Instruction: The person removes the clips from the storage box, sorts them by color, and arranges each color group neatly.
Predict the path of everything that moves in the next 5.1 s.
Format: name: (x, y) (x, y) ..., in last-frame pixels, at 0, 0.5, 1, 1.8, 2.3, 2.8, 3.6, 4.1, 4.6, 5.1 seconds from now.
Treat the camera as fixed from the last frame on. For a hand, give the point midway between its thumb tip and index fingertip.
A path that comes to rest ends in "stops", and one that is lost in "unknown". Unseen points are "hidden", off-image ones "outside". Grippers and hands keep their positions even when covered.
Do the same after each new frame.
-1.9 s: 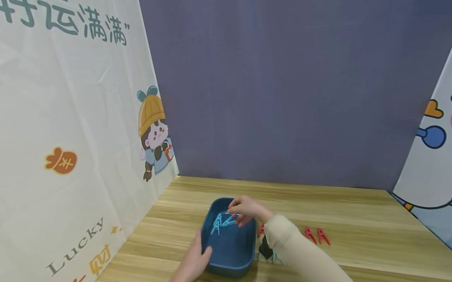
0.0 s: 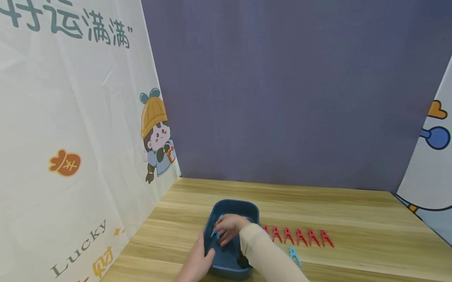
light blue clothespin: (215, 233) (213, 235) (214, 230) (227, 211) (237, 210) (251, 208) (267, 209) (278, 214) (291, 223) (303, 240)
right hand: (215, 231) (212, 235) (214, 227) (226, 208) (235, 208) (250, 204) (266, 206) (277, 209) (290, 218) (304, 237)

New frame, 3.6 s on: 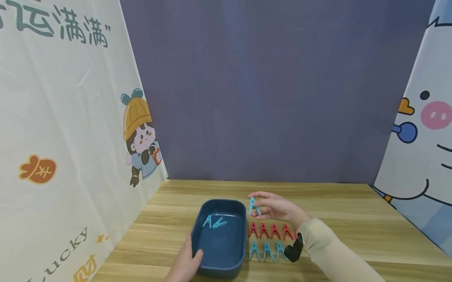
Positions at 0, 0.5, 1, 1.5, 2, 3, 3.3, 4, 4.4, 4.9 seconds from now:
light blue clothespin: (254, 206) (264, 210) (277, 218) (289, 233) (292, 242) (294, 251) stops
right hand: (253, 202) (263, 205) (276, 214) (290, 231) (294, 240) (296, 250) (296, 249) (284, 221) (274, 210) (261, 200)

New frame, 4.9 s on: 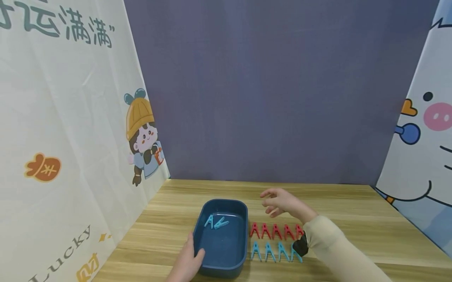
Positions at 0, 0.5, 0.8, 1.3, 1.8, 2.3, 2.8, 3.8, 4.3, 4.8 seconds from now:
light blue clothespin: (210, 221) (210, 221) (210, 221) (210, 221) (210, 221) (210, 221) (210, 221) (204, 231) (206, 223) (211, 211)
right hand: (263, 200) (248, 197) (241, 197) (229, 197) (218, 207) (211, 213) (208, 216) (204, 228) (208, 222) (214, 211)

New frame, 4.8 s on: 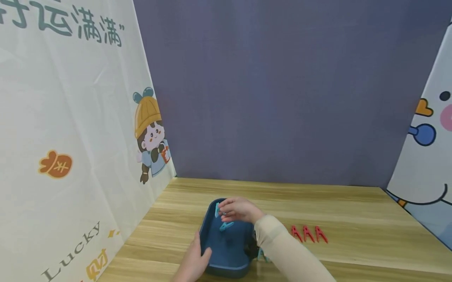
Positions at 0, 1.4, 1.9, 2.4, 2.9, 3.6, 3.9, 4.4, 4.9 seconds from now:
light blue clothespin: (218, 210) (259, 196) (269, 196) (281, 201) (289, 205) (300, 211) (302, 214) (311, 225) (315, 241)
right hand: (221, 210) (262, 195) (274, 195) (285, 198) (294, 203) (304, 213) (306, 217) (314, 229) (319, 244)

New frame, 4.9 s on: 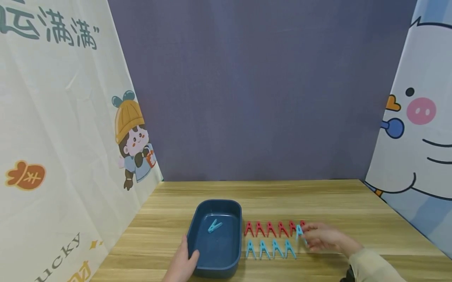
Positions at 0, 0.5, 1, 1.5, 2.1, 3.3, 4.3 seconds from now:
light blue clothespin: (300, 234) (301, 244) stops
right hand: (304, 237) (306, 247) (307, 251) (307, 244) (289, 225) (245, 216) (222, 217)

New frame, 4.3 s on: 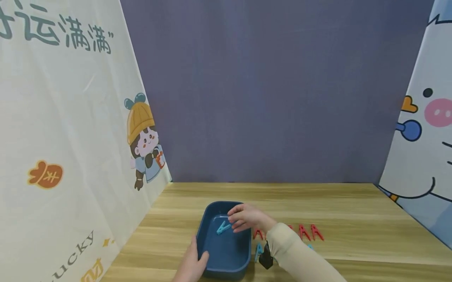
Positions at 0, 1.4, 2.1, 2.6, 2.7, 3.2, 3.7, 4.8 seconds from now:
light blue clothespin: (223, 228) (222, 227) (219, 233) (223, 233) (224, 230) (229, 226) (235, 219) (250, 215)
right hand: (230, 219) (223, 228) (223, 233) (225, 231) (225, 231) (225, 230) (231, 221) (250, 214)

